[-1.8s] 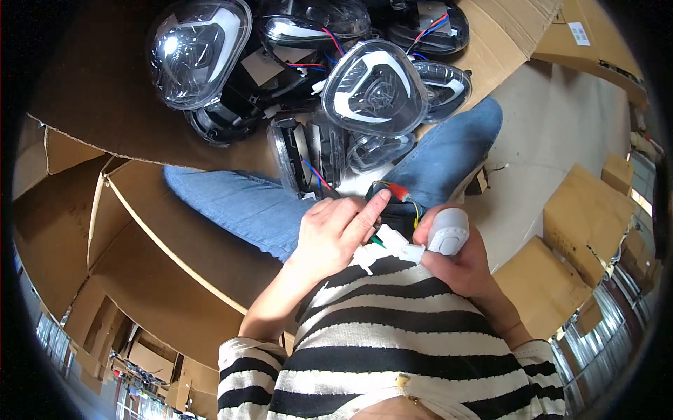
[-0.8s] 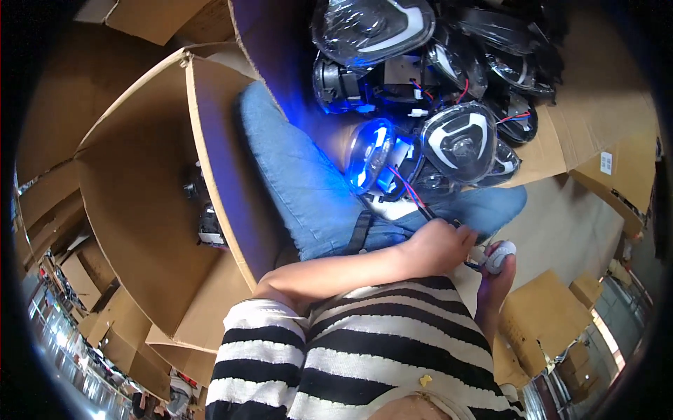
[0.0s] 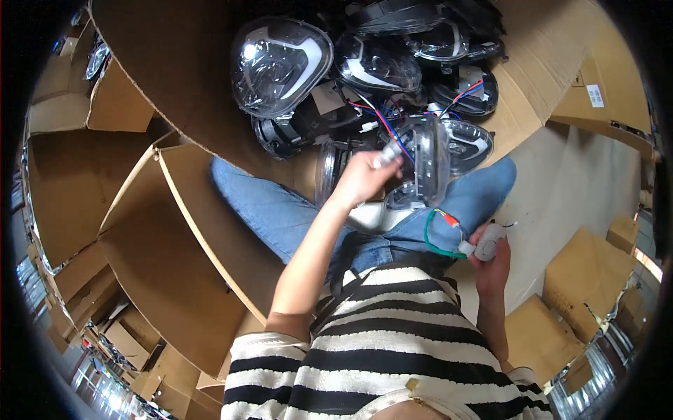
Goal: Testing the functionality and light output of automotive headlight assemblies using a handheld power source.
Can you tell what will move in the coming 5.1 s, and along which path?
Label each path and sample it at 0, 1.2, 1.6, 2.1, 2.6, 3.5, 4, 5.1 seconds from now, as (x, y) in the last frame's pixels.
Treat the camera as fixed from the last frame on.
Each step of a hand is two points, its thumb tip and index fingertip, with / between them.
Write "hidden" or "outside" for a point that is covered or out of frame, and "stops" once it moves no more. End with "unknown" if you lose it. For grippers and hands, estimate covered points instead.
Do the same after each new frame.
white handheld power tester with wires: (489, 243) (455, 246) (455, 235) (433, 235) (432, 237) (478, 232) (488, 236) (491, 237)
bunch of black headlights with wires: (339, 173) (337, 179) (341, 182) (343, 185) (346, 188) (348, 171) (371, 246) (412, 202)
clear-lens headlight assembly: (425, 160) (386, 157) (387, 158) (389, 159) (389, 159) (395, 158) (424, 257) (410, 170)
clear-lens headlight assembly: (465, 91) (465, 91) (465, 91) (465, 91) (465, 91) (465, 91) (465, 91) (476, 124)
left hand: (400, 164)/(399, 170) (380, 227)/(395, 197) (391, 239)/(407, 213) (384, 260)/(389, 262) (396, 251)/(394, 259) (370, 239)/(382, 214) (348, 269)/(351, 260) (373, 165)/(388, 155)
right hand: (506, 239)/(485, 231) (437, 257)/(446, 230) (437, 254)/(440, 225) (424, 254)/(420, 226) (423, 257)/(424, 223) (471, 236)/(470, 222) (483, 239)/(479, 229) (485, 244)/(485, 228)

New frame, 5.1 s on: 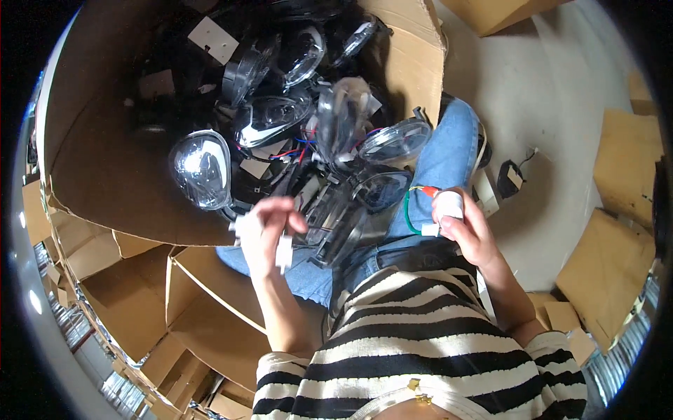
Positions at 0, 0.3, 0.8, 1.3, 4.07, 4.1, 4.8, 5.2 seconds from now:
white handheld power tester with wires: (448, 209) (444, 239) (402, 243) (396, 232) (442, 234) (441, 232) (432, 216) (459, 184)
clear-lens headlight assembly: (307, 202) (284, 205) (288, 205) (291, 206) hidden hidden hidden hidden
clear-lens headlight assembly: (342, 121) (323, 146) (319, 147) (323, 146) hidden hidden hidden hidden
left hand: (279, 213)/(286, 200) (317, 265)/(320, 250) (327, 255)/(328, 243) (322, 252)/(318, 243) (242, 271)/(251, 268) (265, 245)/(280, 243) (372, 181)/(374, 170) (395, 190)/(403, 176)
right hand: (441, 221)/(437, 202) (433, 256)/(429, 226) (391, 271)/(382, 238) (383, 263)/(375, 231) (429, 249)/(427, 221) (428, 247)/(426, 219) (424, 234)/(424, 208) (443, 204)/(442, 176)

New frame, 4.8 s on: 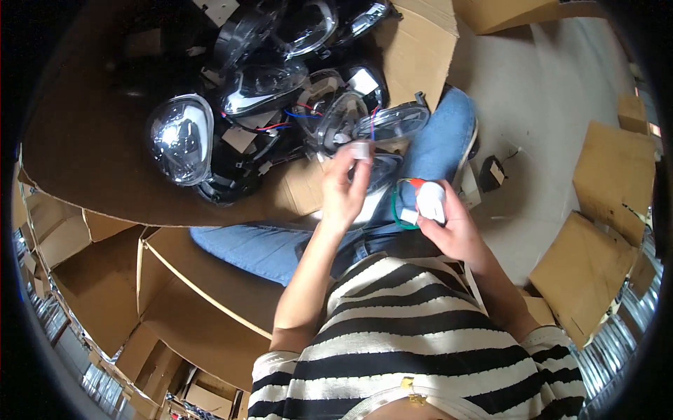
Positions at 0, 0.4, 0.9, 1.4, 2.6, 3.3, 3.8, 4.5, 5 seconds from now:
white handheld power tester with wires: (430, 202) (461, 170) (459, 169) (452, 173) (450, 207) (422, 198) (399, 209) (476, 205) (470, 201)
clear-lens headlight assembly: (392, 124) (400, 123) (401, 123) (399, 123) (299, 187) (309, 185) (316, 183) (315, 193) (321, 192)
clear-lens headlight assembly: (181, 139) (181, 139) (181, 139) (181, 139) (189, 147) (283, 179) (288, 190) (268, 239) (267, 242)
left hand: (367, 161)/(369, 149) (392, 172)/(403, 157) (394, 174)/(410, 158) (404, 179)/(412, 162) (274, 182)/(276, 166) (341, 234)/(351, 216) (336, 238)/(344, 223) (410, 234)/(420, 216) (408, 233)/(415, 214)
right hand: (421, 220)/(422, 192) (445, 189)/(443, 160) (441, 183)/(448, 160) (453, 168)/(444, 158) (428, 222)/(435, 188) (409, 225)/(400, 197) (390, 235)/(382, 208) (468, 227)/(465, 204) (474, 195)/(465, 184)

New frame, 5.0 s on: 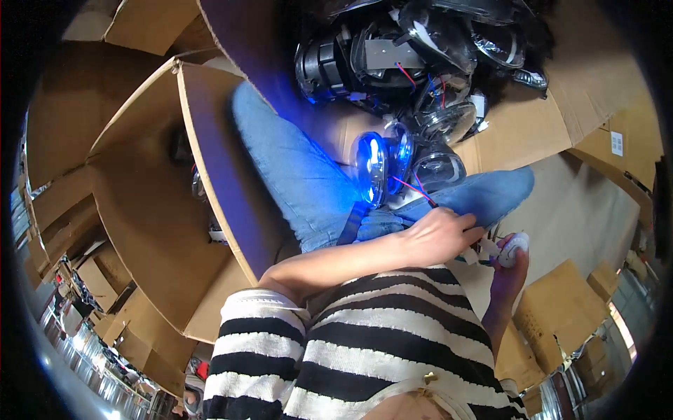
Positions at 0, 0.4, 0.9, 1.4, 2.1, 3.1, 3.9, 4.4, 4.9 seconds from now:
white handheld power tester with wires: (512, 250) (516, 241) (502, 246) (487, 242) (493, 250) (543, 261) (548, 279) (551, 265) (539, 262)
clear-lens headlight assembly: (399, 157) (409, 124) (386, 148) (419, 149) (454, 218) (458, 184) (407, 200) (424, 179) (411, 176)
clear-lens headlight assembly: (371, 168) (395, 125) (363, 106) (411, 143) (410, 164) (533, 166) (452, 152) (494, 155) hidden
headlight assembly with metal back plate: (390, 58) (390, 58) (371, 59) (411, 83) (455, 120) (526, 150) (506, 142) (517, 134) (466, 126)
left hand: (462, 243)/(480, 233) (440, 161)/(448, 156) (403, 107)/(398, 105) (403, 118)/(413, 102) (339, 242)/(361, 195) (486, 238)/(523, 226) (528, 273)/(550, 262) (516, 173)/(510, 178) (427, 145)/(440, 132)
right hand: (523, 247)/(512, 236) (531, 239)/(513, 227) (516, 244)/(498, 234) (482, 247)/(481, 230) (475, 260)/(489, 236) (521, 276)/(533, 251) (549, 291)/(550, 267) (568, 277)/(554, 252) (556, 270)/(542, 246)

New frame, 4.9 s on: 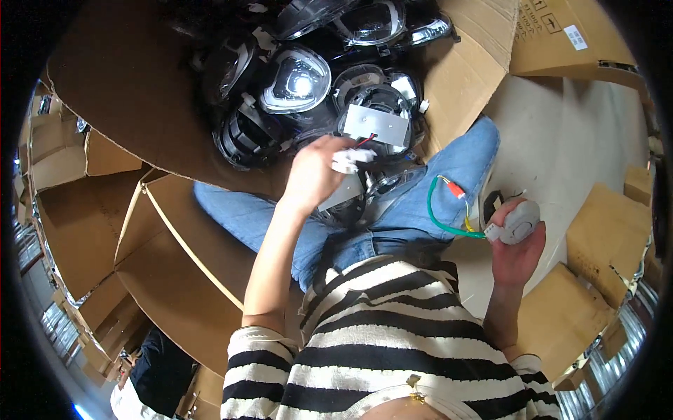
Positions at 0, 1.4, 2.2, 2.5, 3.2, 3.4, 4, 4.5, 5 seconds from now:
white handheld power tester with wires: (518, 223) (477, 249) (491, 225) (496, 224) (507, 211) (498, 210) (558, 248) (489, 232) (465, 226)
clear-lens headlight assembly: (343, 197) (427, 163) (437, 164) (440, 166) (444, 164) (435, 164) outside (151, 316) hidden
clear-lens headlight assembly: hidden (344, 172) (356, 154) (357, 156) (357, 161) (344, 169) hidden (188, 349) hidden
headlight assembly with metal back plate: (375, 124) (384, 113) (401, 108) (406, 111) (410, 114) (397, 115) hidden (168, 296) hidden
left hand: (346, 162)/(352, 144) (405, 229)/(421, 186) (408, 221)/(433, 189) (407, 214)/(437, 186) (435, 212)/(468, 178) (434, 216)/(463, 181) unknown
right hand: (543, 224)/(516, 202) (455, 267)/(466, 234) (465, 245)/(477, 209) (469, 242)/(481, 206) (506, 223)/(499, 192) (523, 206)/(490, 192) (570, 250)/(560, 230) (481, 247)/(477, 212) (449, 236)/(453, 214)

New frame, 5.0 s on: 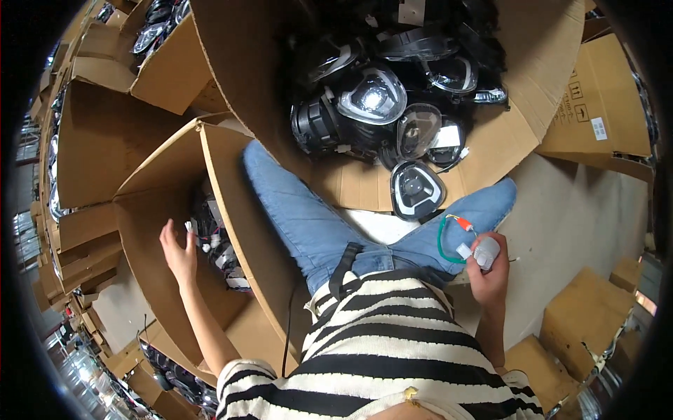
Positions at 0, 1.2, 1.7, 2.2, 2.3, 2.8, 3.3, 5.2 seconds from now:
white handheld power tester with wires: (486, 253) (483, 248) (462, 206) (453, 182) (459, 186) (453, 234) (462, 239) (517, 252)
black headlight assembly: (319, 126) (319, 126) (323, 167) (317, 206) (301, 207) (283, 164) (356, 133) (362, 160)
left hand: (188, 231)/(171, 220) (378, 149)/(372, 162) (378, 156)/(380, 158) (412, 150)/(407, 142) (430, 164)/(425, 156) (400, 191)/(390, 178) (385, 200)/(392, 196) (427, 216)/(431, 207)
right hand: (471, 260)/(480, 241) (469, 257)/(475, 237) (453, 221)/(451, 200) (448, 197)/(445, 171) (451, 202)/(452, 173) (441, 244)/(445, 221) (448, 254)/(451, 227) (502, 265)/(510, 240)

